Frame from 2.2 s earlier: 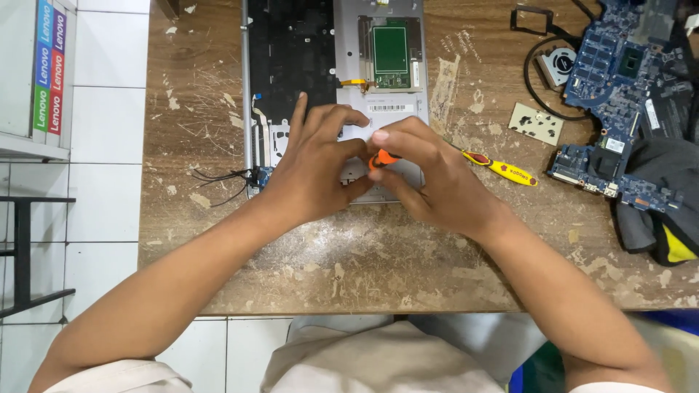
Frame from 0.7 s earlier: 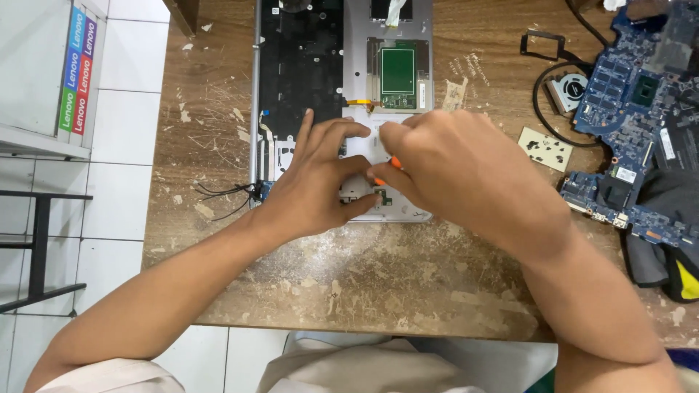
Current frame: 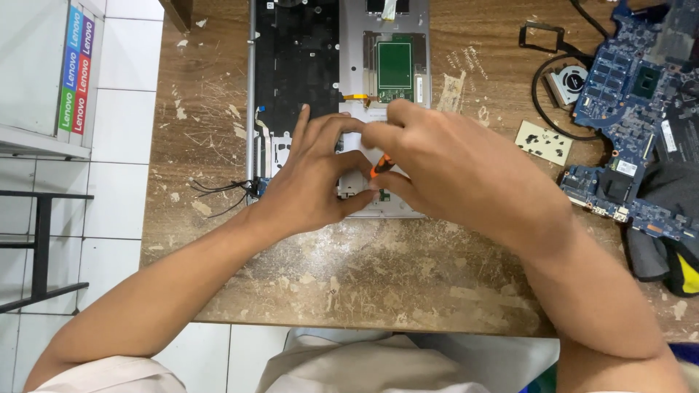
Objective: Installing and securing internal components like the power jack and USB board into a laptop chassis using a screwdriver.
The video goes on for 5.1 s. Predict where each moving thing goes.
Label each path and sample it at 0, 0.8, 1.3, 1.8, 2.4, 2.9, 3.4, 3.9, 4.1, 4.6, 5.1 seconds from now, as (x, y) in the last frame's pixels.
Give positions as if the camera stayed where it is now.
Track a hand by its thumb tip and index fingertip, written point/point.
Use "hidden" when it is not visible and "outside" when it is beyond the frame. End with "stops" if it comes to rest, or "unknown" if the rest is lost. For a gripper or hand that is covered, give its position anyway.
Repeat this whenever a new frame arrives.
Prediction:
orange and black screwdriver: (382, 165) (391, 160) (397, 161) (391, 161) (383, 168) (394, 160) (393, 160) (391, 156) (375, 170) (380, 163) (386, 154)
right hand: (376, 182)/(382, 150) (374, 175)/(411, 165) (374, 177)/(411, 168) (369, 175)/(413, 168) (371, 181)/(390, 152) (376, 169)/(424, 159) (374, 166)/(423, 153) (375, 164)/(417, 153) (413, 154)/(388, 166) (384, 181)/(391, 157) (373, 171)/(389, 140)

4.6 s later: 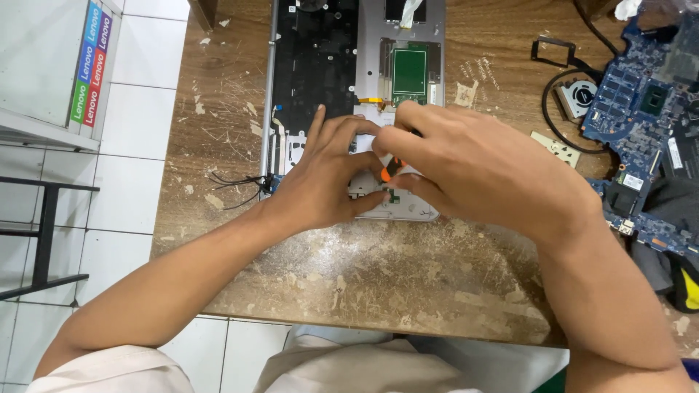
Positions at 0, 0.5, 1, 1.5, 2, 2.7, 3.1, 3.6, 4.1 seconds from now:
orange and black screwdriver: (394, 165) (401, 156) (401, 160) (410, 155) (411, 155) (405, 159) (412, 153) stops
right hand: (397, 183)/(406, 159) (387, 172)/(405, 142) (384, 176)/(399, 137) (392, 175)/(431, 151) (391, 166)/(434, 155) (393, 166)/(416, 159) (385, 162)/(444, 145) (394, 169)/(439, 150) (393, 165)/(441, 146)

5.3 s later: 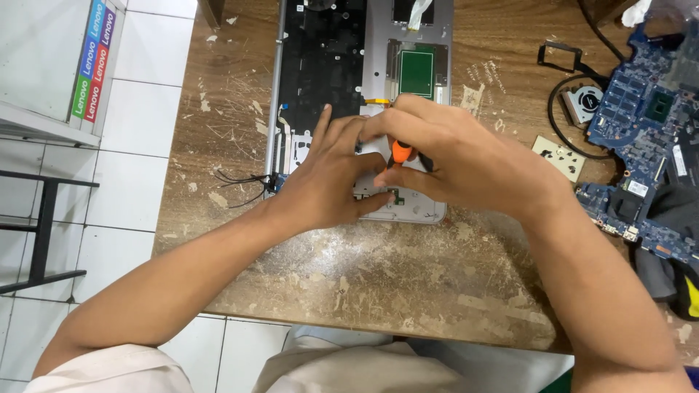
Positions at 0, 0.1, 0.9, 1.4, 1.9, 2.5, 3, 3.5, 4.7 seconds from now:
orange and black screwdriver: (400, 155) (396, 153) (395, 149) (393, 149) (393, 146) (393, 147) (395, 146) (398, 151) (415, 153)
left hand: (391, 199)/(374, 190) (393, 199)/(383, 185) (393, 198)/(393, 176) (393, 199)/(381, 185) (392, 199)/(377, 186) (392, 200)/(380, 183) stops
right hand: (378, 188)/(361, 146) (374, 177)/(350, 129) (386, 180)/(378, 149) (381, 180)/(391, 143) (378, 175)/(393, 141) (380, 172)/(400, 138) (376, 172)/(402, 138) (386, 163)/(391, 145) (403, 166)/(424, 152)

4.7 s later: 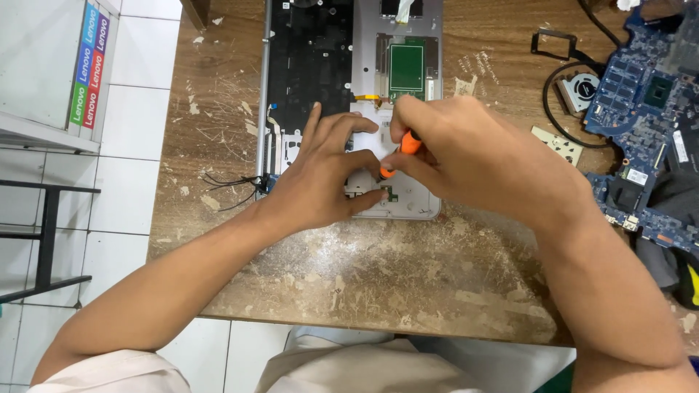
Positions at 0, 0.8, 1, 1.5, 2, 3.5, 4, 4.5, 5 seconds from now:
orange and black screwdriver: (404, 150) (404, 153) (405, 159) (409, 156) (410, 158) (401, 162) (402, 167) (397, 172) (400, 172)
right hand: (393, 162)/(413, 148) (385, 178)/(422, 141) (381, 167)/(432, 169) (387, 165)/(441, 159) (378, 166)/(442, 155) (390, 178)/(408, 146) (404, 167)/(413, 161) (395, 172)/(411, 174) (406, 174)/(409, 173)

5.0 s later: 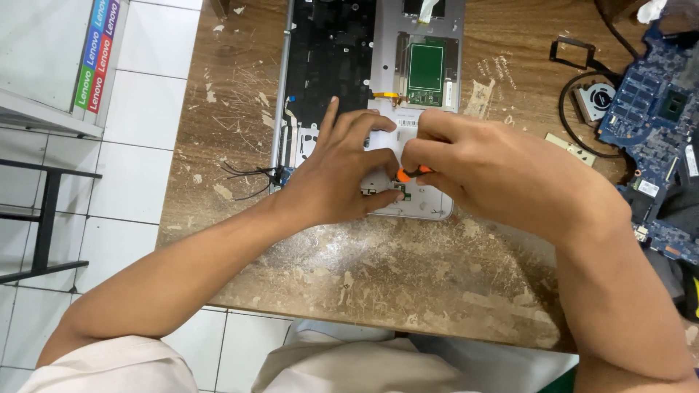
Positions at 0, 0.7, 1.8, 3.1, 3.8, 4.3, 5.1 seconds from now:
orange and black screwdriver: (418, 170) (425, 156) (421, 160) (426, 157) (433, 146) (432, 144) (430, 153)
right hand: (425, 173)/(428, 172) (412, 180)/(430, 138) (418, 169)/(430, 157) (427, 165)/(427, 159) (415, 170)/(429, 126) (411, 162)/(434, 117) (432, 165)/(429, 156)

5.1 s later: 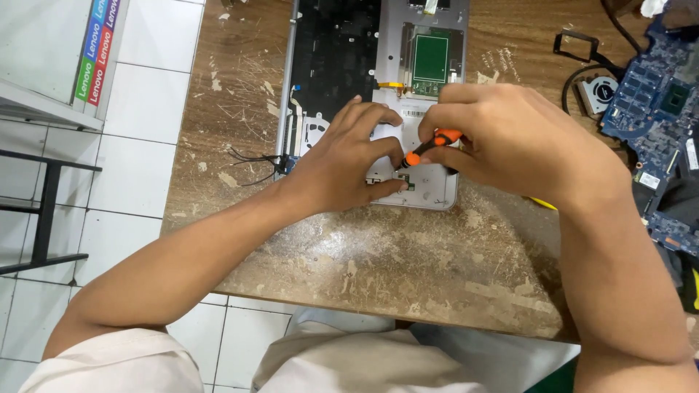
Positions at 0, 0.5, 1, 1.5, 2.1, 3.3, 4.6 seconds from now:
orange and black screwdriver: (435, 142) (433, 142) (434, 144) (435, 141) (458, 123) (464, 144) (460, 155)
left hand: (401, 187)/(392, 168) (400, 189)/(391, 169) (401, 189)/(392, 170) (401, 190)/(395, 166) (399, 181)/(394, 173) (398, 178)/(392, 174) (395, 165)/(396, 160)
right hand: (436, 153)/(433, 145) (423, 157)/(448, 145) (422, 157)/(454, 148) (440, 149)/(436, 148) (448, 139)/(448, 128) (449, 162)/(464, 156) (447, 172)/(460, 164)

